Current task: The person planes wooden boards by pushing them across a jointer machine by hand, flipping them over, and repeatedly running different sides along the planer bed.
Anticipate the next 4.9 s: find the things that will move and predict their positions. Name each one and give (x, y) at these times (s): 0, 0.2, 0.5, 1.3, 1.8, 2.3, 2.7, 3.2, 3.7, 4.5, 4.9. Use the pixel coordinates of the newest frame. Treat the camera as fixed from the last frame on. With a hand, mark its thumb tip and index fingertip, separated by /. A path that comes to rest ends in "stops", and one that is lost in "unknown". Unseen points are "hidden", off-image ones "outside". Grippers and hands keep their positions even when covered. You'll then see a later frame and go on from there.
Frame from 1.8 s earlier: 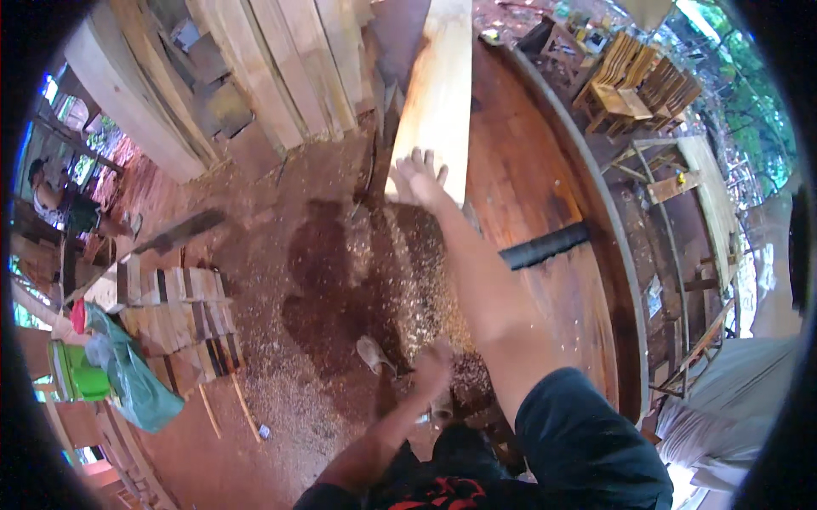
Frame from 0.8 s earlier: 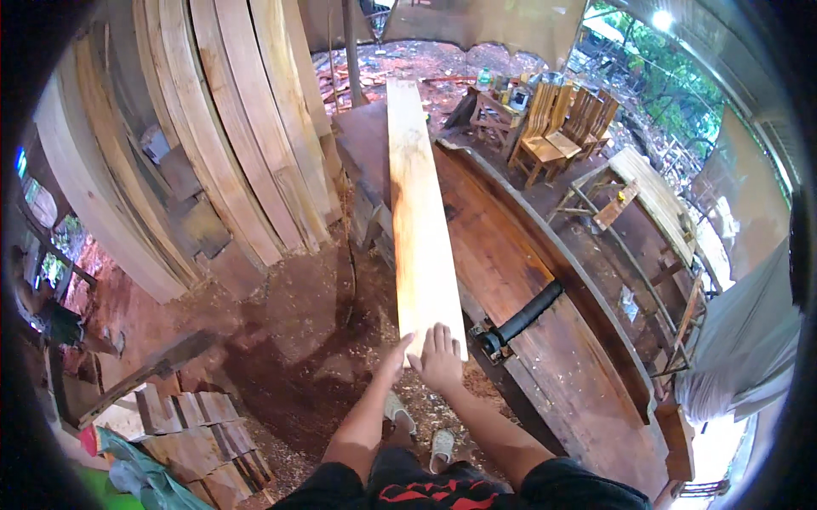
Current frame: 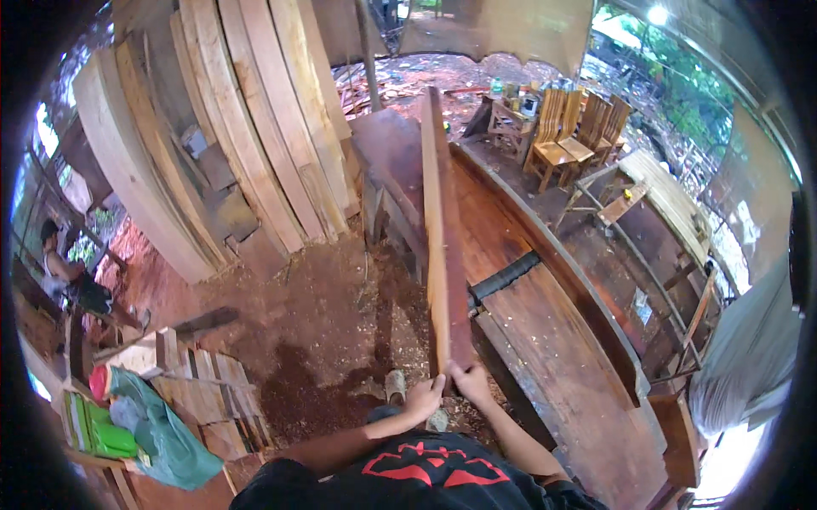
long pale wooden plank with dark edges: (443, 223) (453, 232) (451, 240) (445, 256) (448, 322) (440, 360) (421, 363) (411, 381) (406, 376) (430, 433) (486, 453)
left hand: (447, 376)/(441, 379) (458, 397)/(457, 376) (447, 404)/(454, 376) (435, 420)/(429, 412) (420, 452)/(411, 456) (421, 484)/(435, 481) (388, 509)/(382, 498) outside outside outside outside
right hand: (443, 370)/(455, 374) (474, 367)/(486, 364) (479, 365)/(488, 362) (460, 375)/(470, 362) (455, 457)/(462, 444) (453, 509)/(461, 492) outside/(415, 503) (408, 473)/(407, 472) (420, 412)/(409, 426) (423, 435)/(403, 439) (469, 453)/(445, 450)

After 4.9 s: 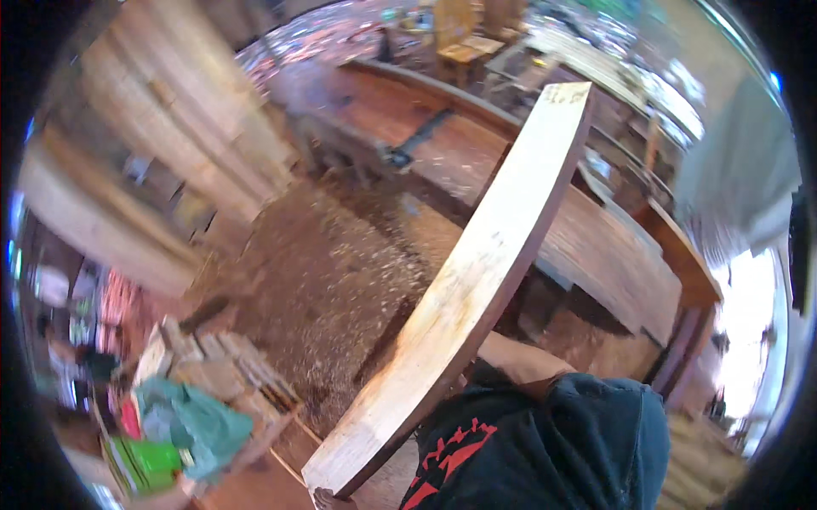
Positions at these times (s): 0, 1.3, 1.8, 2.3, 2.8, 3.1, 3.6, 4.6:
long pale wooden plank with dark edges: (472, 287) (630, 287) (658, 295) (632, 292) (660, 296) (672, 296) (672, 302) (628, 262)
left hand: (335, 490)/(329, 488) (533, 269)/(540, 231) (645, 293)/(635, 266) (632, 297)/(635, 278) (652, 297)/(655, 283) (667, 297)/(673, 284) (664, 318)/(669, 309) (635, 259)/(617, 247)
right hand: (458, 297)/(437, 305) (597, 372)/(589, 379) (702, 382)/(694, 383) (732, 332)/(726, 341) (727, 322)/(719, 327) (726, 327)/(717, 331) (727, 336)/(716, 338) (709, 334)/(692, 335)

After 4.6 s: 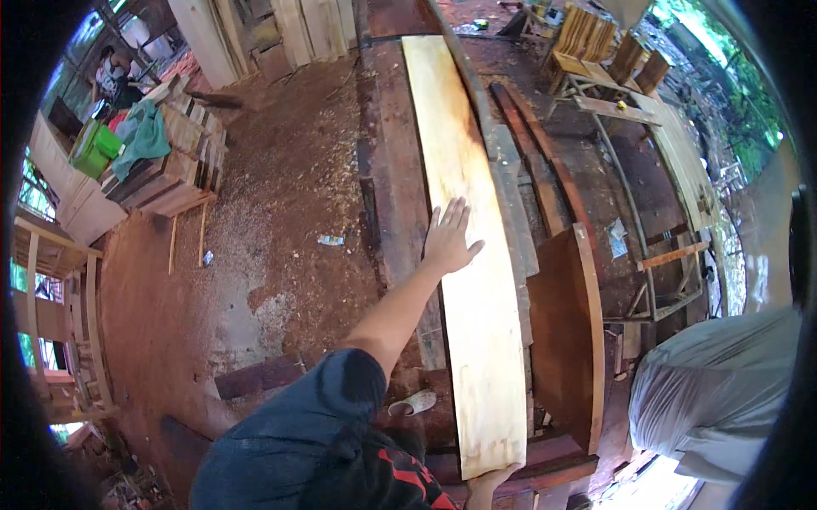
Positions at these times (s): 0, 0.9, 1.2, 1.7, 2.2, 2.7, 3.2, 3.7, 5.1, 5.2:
long pale wooden plank with dark edges: (472, 236) (468, 192) (464, 177) (463, 155) (456, 160) (467, 175) (467, 172) (460, 142) (431, 85) (422, 79)
left hand: (480, 237)/(464, 201) (473, 176)/(456, 146) (469, 162)/(454, 133) (466, 134)/(450, 108) (455, 115)/(443, 92) (462, 158)/(453, 138) (460, 147)/(452, 127) (454, 125)/(447, 107) (382, 140)/(366, 139) (383, 141)/(367, 142)
right hand: (524, 459)/(508, 437) (531, 412)/(513, 390) (530, 396)/(512, 377) (529, 363)/(510, 348) (517, 340)/(505, 334) (463, 329)/(468, 311) (461, 314)/(468, 294) (456, 281)/(462, 260) (444, 163)/(452, 154) (444, 154)/(453, 146)

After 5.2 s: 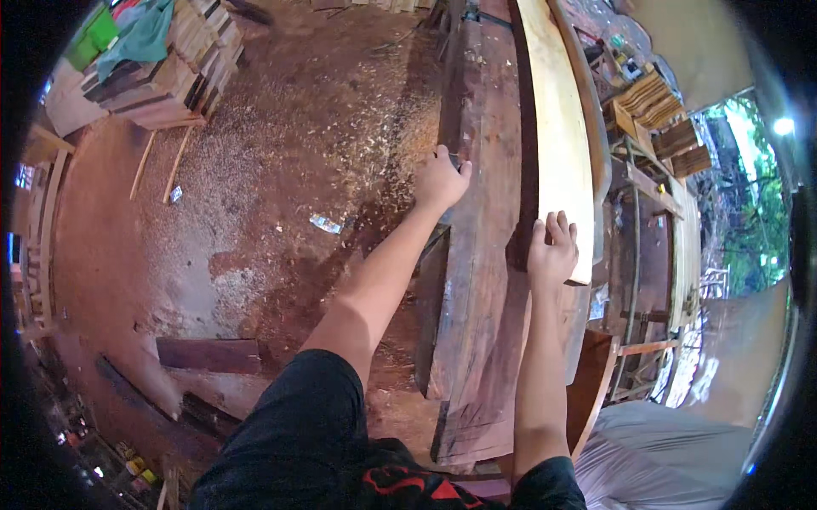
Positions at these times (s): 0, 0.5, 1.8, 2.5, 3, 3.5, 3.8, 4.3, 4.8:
long pale wooden plank with dark edges: (557, 108) (547, 84) (533, 52) (533, 42) (538, 42) (543, 23) (534, 9) (537, 6) outside
left hand: (467, 159)/(440, 147) (469, 159)/(443, 147) (474, 164)/(447, 154) (473, 169)/(453, 164) (470, 187)/(451, 176) (467, 150)/(449, 146) (470, 48)/(459, 68) (474, 55)/(461, 72) (474, 65)/(457, 74)
right hand: (540, 220)/(551, 211) (543, 181)/(553, 174) (547, 117)/(557, 114) (547, 83)/(556, 81) (548, 72)/(557, 72) (543, 58)/(546, 59) (536, 45)/(540, 47) (538, 31)/(540, 34) (529, 8)/(533, 15)

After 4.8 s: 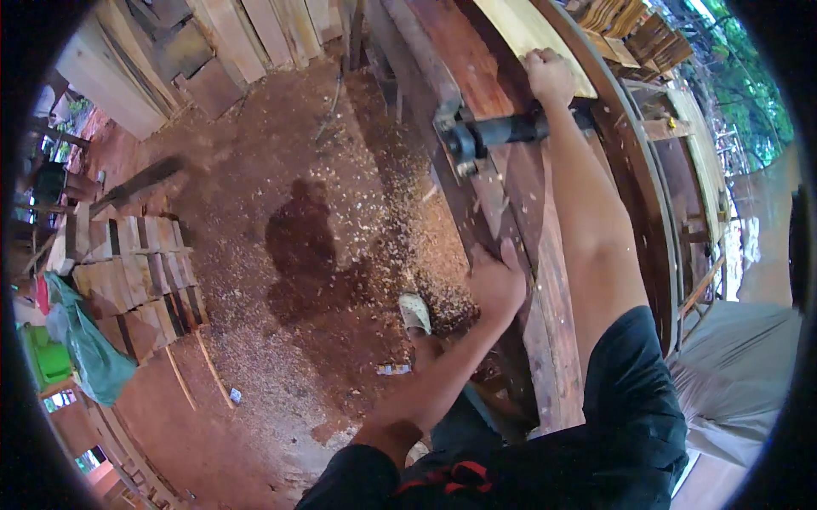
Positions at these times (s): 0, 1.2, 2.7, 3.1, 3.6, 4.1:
long pale wooden plank with dark edges: (517, 15) outside (449, 35) (454, 113) (426, 306) (517, 389)
left hand: (505, 238)/(481, 244) (396, 61)/(389, 95) (385, 320)/(390, 297) (378, 337)/(397, 332) (378, 440)/(401, 431) (466, 479)/(454, 465)
right hand: (529, 49)/(532, 51) (389, 63)/(404, 53) (443, 263)/(463, 260) (439, 370)/(455, 339) (423, 482)/(433, 459) outside/(530, 493)

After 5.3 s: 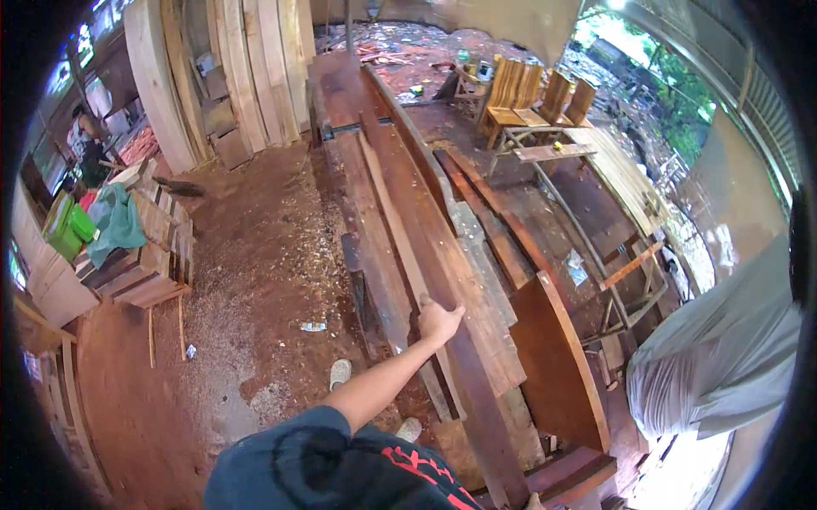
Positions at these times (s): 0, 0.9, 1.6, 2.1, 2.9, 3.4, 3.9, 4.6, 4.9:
long pale wooden plank with dark edges: (431, 287) (406, 163) (380, 98) (364, 78) (356, 110) (399, 220) (403, 244) (367, 167) (367, 167)
left hand: (460, 302)/(423, 293) (420, 132)/(402, 142) (335, 171)/(330, 186) (338, 182)/(331, 195) (335, 174)/(329, 184) (416, 242)/(415, 234) (433, 273)/(427, 271) (328, 201)/(321, 208) (324, 297)/(315, 297)
right hand: (503, 506)/(526, 491) (474, 287)/(486, 256) (398, 126)/(412, 116) (375, 91)/(386, 87) (379, 191)/(399, 174) (484, 462)/(511, 449) (499, 469)/(519, 463) (410, 302)/(435, 284) (406, 269)/(428, 256)

